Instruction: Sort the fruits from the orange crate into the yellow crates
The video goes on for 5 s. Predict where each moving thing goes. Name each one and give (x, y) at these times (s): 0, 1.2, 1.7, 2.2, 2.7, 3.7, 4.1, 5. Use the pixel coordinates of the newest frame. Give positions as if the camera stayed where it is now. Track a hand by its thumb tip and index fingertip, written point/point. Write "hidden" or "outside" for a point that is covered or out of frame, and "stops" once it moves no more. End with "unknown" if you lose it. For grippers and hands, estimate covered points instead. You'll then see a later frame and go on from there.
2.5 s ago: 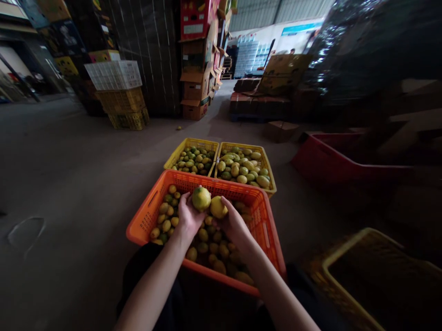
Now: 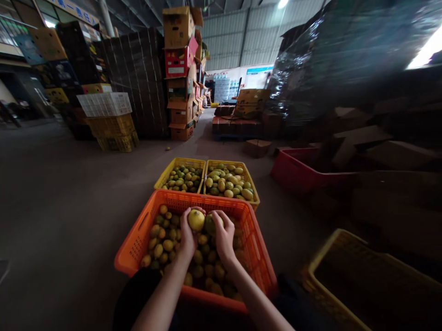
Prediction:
smooth yellow lemon: (196, 220) (194, 216) (195, 213) (198, 215) (201, 218) (206, 210) (202, 211) (199, 210)
green-yellow lemon: (210, 223) hidden (211, 217) (214, 214) (221, 217) (228, 213) (222, 211) (217, 212)
left hand: (190, 208)/(199, 211) (186, 208)/(193, 203) (186, 206)/(196, 205) unknown

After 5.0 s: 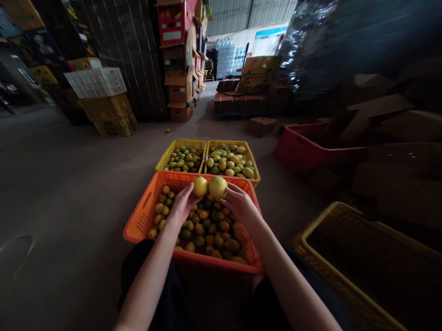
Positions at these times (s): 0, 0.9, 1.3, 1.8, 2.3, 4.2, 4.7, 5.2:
right hand: (225, 189)/(223, 182) (224, 186)/(221, 186) (224, 189)/(221, 183) (219, 190)/(218, 185) (217, 184)/(209, 187) unknown

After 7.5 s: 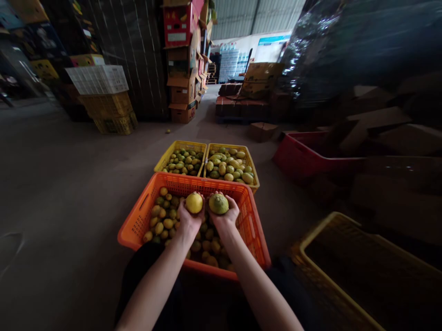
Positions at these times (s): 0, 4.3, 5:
right hand: (224, 196)/(224, 192) (275, 193)/(275, 191) (275, 195)/(276, 193)

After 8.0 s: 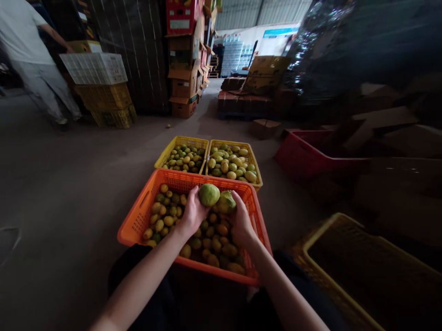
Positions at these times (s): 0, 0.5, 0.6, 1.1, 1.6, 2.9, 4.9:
ridged pale green lemon: (209, 194) (217, 199) (214, 199) (212, 195) (214, 199) (210, 200) hidden
left hand: (198, 186)/(209, 185) (215, 189)/(218, 194) (208, 185)/(217, 198) (202, 181)/(210, 187) (202, 187)/(214, 194) (202, 187)/(209, 191) unknown

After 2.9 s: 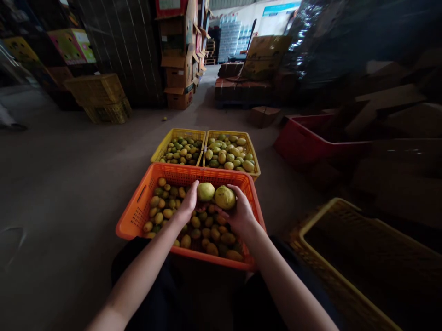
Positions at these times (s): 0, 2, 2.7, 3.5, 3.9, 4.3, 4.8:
large bumpy green-yellow lemon: (224, 197) (228, 190) (224, 182) (220, 177) (214, 181) (220, 182) (223, 185)
ridged pale green lemon: (205, 191) hidden (204, 178) (200, 175) (195, 178) (196, 181) (199, 182)
right hand: (228, 183)/(226, 191) (233, 183)/(225, 190) (217, 190)/(227, 174) (229, 181)/(226, 174) (222, 181)/(219, 177) (226, 177)/(221, 176) (229, 175)/(222, 179)

